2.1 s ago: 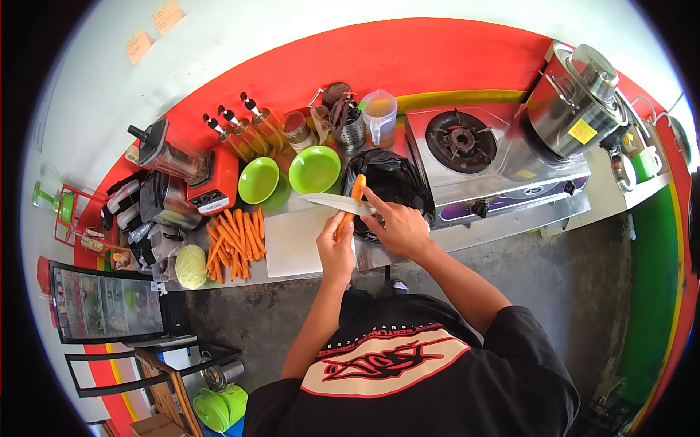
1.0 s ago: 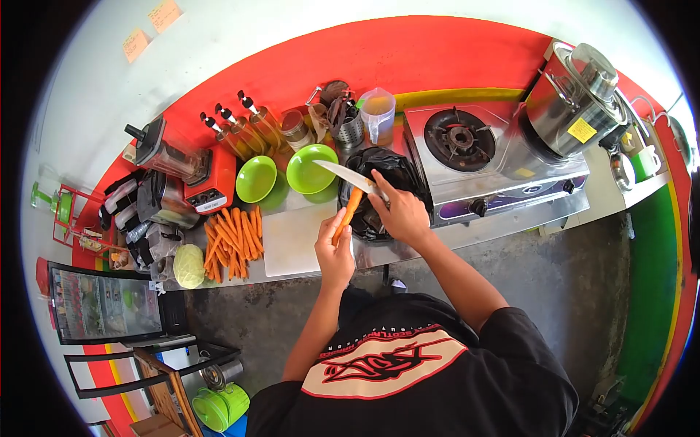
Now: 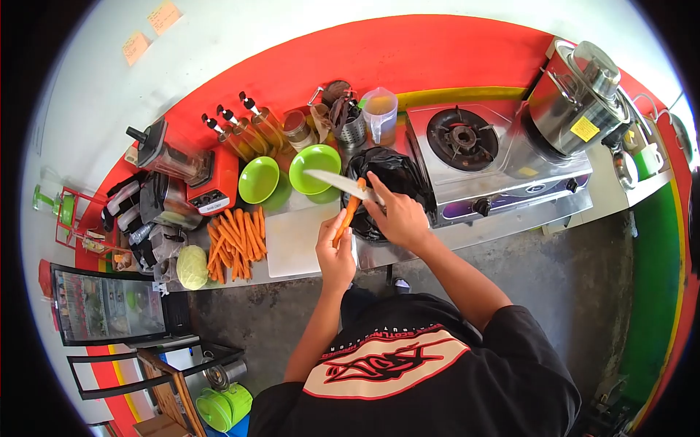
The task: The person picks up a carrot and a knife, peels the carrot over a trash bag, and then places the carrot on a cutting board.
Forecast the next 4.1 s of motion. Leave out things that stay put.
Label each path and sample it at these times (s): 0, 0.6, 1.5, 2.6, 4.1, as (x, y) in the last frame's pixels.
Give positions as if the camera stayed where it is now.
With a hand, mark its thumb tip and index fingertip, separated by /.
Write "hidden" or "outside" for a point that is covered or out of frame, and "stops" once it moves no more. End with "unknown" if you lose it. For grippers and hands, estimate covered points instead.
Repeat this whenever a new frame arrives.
orange carrot: (349, 212) (349, 210) (348, 211) (353, 208) (355, 199)
kitchen knife: (350, 186) (344, 197) (347, 188) (372, 179) (338, 219)
right hand: (368, 204)/(374, 172) (359, 213)/(365, 178) (365, 208)/(370, 175) (385, 197)/(380, 188) (358, 235)/(352, 203)

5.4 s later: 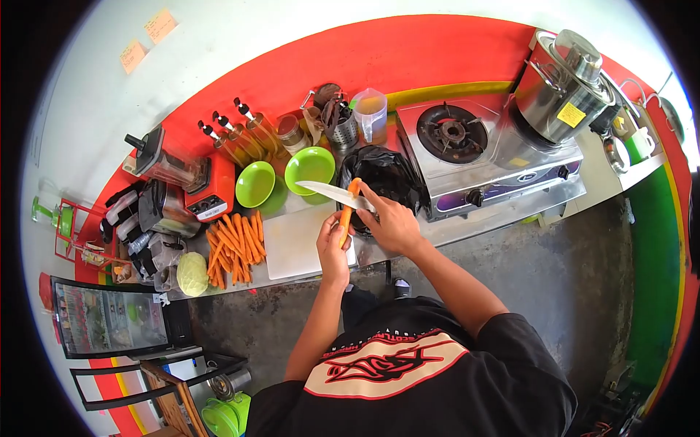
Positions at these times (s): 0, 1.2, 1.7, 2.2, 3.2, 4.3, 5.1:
orange carrot: (347, 213) (348, 217) (347, 216) (349, 220) (369, 191) (338, 195) (333, 213)
kitchen knife: (345, 197) (344, 198) (373, 178) (364, 190) (392, 201) (339, 169) (330, 184)
left hand: (341, 226)/(345, 212) (343, 236)/(343, 221) (341, 232)/(343, 218) (341, 232)/(344, 221) (360, 207)/(363, 194) (334, 184)/(343, 176) (335, 206)/(342, 201)
right hand: (360, 214)/(362, 180) (360, 219)/(362, 184) (382, 195)/(387, 190) (379, 206)/(380, 189) (403, 214)/(417, 186) (352, 189)/(354, 168) (341, 200)/(349, 176)

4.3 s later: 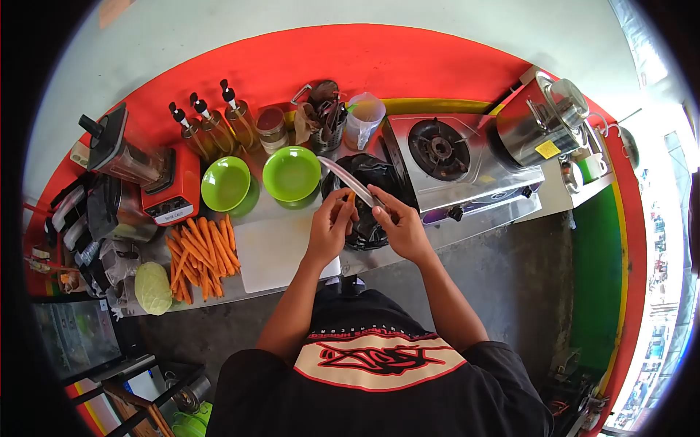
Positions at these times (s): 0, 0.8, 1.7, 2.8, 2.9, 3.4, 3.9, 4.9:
orange carrot: (351, 214) (339, 230) (337, 237) (338, 224) (338, 225) (334, 222) stops
kitchen knife: (357, 187) (339, 200) (333, 216) (336, 211) (337, 209) (333, 205) (337, 204) (337, 199)
left hand: (349, 203)/(356, 193) (344, 223)/(348, 217) (339, 226)/(348, 225) (345, 226)/(344, 216) (346, 224)/(345, 217) (341, 227)/(337, 211) (328, 216)/(332, 204) (339, 222)/(338, 208)
right hand: (372, 211)/(372, 187) (353, 219)/(359, 193) (348, 231)/(348, 206) (350, 227)/(356, 201) (351, 226)/(358, 201) (346, 222)/(352, 197) (351, 221)/(358, 199) (351, 217)/(356, 190)

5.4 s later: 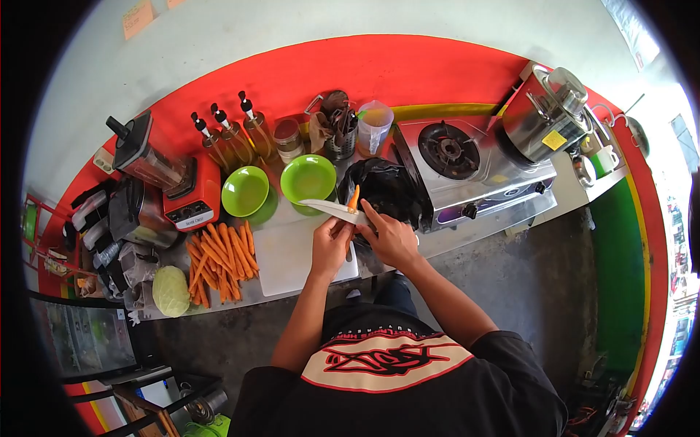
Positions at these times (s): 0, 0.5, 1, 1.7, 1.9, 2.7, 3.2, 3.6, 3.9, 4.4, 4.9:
orange carrot: (351, 219) (342, 228) (344, 225) (347, 221) (342, 217) (355, 199) (357, 214) (352, 217) (349, 219) (350, 219) (347, 228)
kitchen knife: (346, 213) (336, 226) (341, 204) (363, 187) (369, 187) (392, 193) (359, 195) (348, 197) (345, 201) (346, 204) (338, 208)
left hand: (350, 223)/(353, 214) (337, 229)/(342, 217) (338, 229)/(345, 211) (343, 223)/(349, 206) (338, 218)/(344, 203) (349, 198)/(351, 188) (350, 199)/(362, 197) (345, 203)/(358, 207) (342, 206)/(353, 212) (343, 210)/(353, 214) (343, 214)/(353, 223)
right hand: (360, 229)/(364, 201) (354, 238)/(352, 212) (356, 221)/(358, 196) (377, 203)/(380, 192) (371, 206)/(369, 200) (378, 212)/(381, 205) (376, 213)/(378, 185) (364, 212)/(369, 178) (361, 219)/(367, 180) (362, 222)/(369, 180) (355, 225)/(355, 188)

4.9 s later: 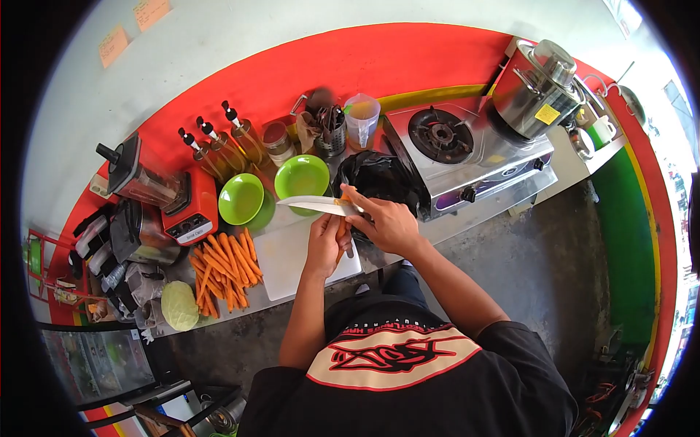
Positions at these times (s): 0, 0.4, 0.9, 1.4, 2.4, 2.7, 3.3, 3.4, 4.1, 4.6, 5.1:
orange carrot: (341, 225) (346, 225) (346, 224) (345, 223) (345, 228) (340, 225) (347, 220) (346, 221) (343, 215) (345, 222) (356, 216)
kitchen knife: (329, 205) (332, 202) (339, 203) (334, 204) (346, 185) (371, 177) (338, 194) (335, 191) (349, 176) (382, 179) (380, 178)
left hand: (336, 211)/(347, 219) (339, 210)/(349, 217) (336, 210)/(349, 212) (338, 210)/(348, 214) (336, 211)/(353, 209) (331, 210)/(344, 202) (343, 203)/(352, 200) (343, 202)/(352, 199) (340, 205)/(347, 200) (343, 211)/(349, 203) (354, 211)/(358, 197)
right hand: (348, 221)/(344, 184) (354, 217)/(347, 190) (356, 219)/(358, 178) (354, 218)/(349, 182) (361, 207)/(360, 182) (376, 193)/(377, 183) (357, 209)/(354, 177) (355, 206)/(351, 175) (361, 196)/(363, 177) (382, 191)/(378, 197) (380, 194)/(377, 194)

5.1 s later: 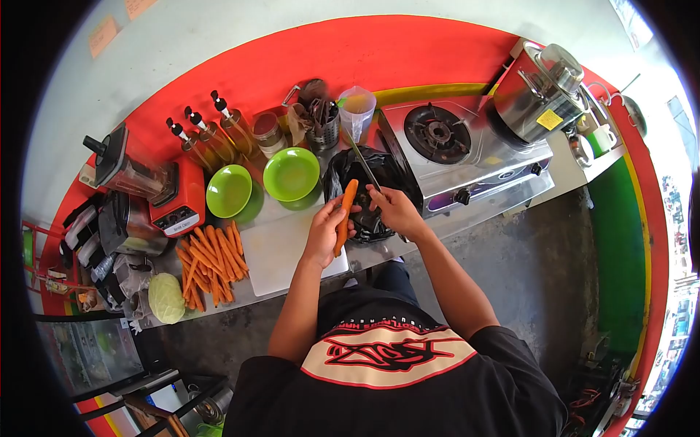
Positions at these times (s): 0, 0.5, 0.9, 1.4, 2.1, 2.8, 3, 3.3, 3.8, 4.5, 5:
orange carrot: (345, 215) (343, 207) (343, 203) (340, 207) (335, 199) (329, 200) (331, 199) (331, 196) (330, 196) (332, 204) (330, 208)
kitchen knife: (371, 177) (333, 199) (334, 198) (337, 190) (326, 209) (328, 189) (322, 210) (324, 201) (325, 200) (325, 205) (328, 195)
left hand: (343, 210)/(348, 195) (339, 207)/(345, 192) (335, 205)/(341, 192) (331, 209)/(341, 199) (330, 214)/(331, 194) (327, 213)/(326, 194) (328, 214)/(328, 195) (330, 218)/(327, 196) (329, 216)/(324, 195) (332, 227)/(328, 204) (329, 230)/(324, 207)
right hand: (370, 194)/(367, 193) (355, 210)/(359, 179) (352, 210)/(356, 174) (355, 204)/(358, 173) (347, 218)/(345, 187) (346, 206)/(354, 179) (342, 219)/(347, 192) (342, 214)/(348, 187) (341, 215)/(348, 189) (343, 217)/(348, 193) (349, 205)/(355, 183)

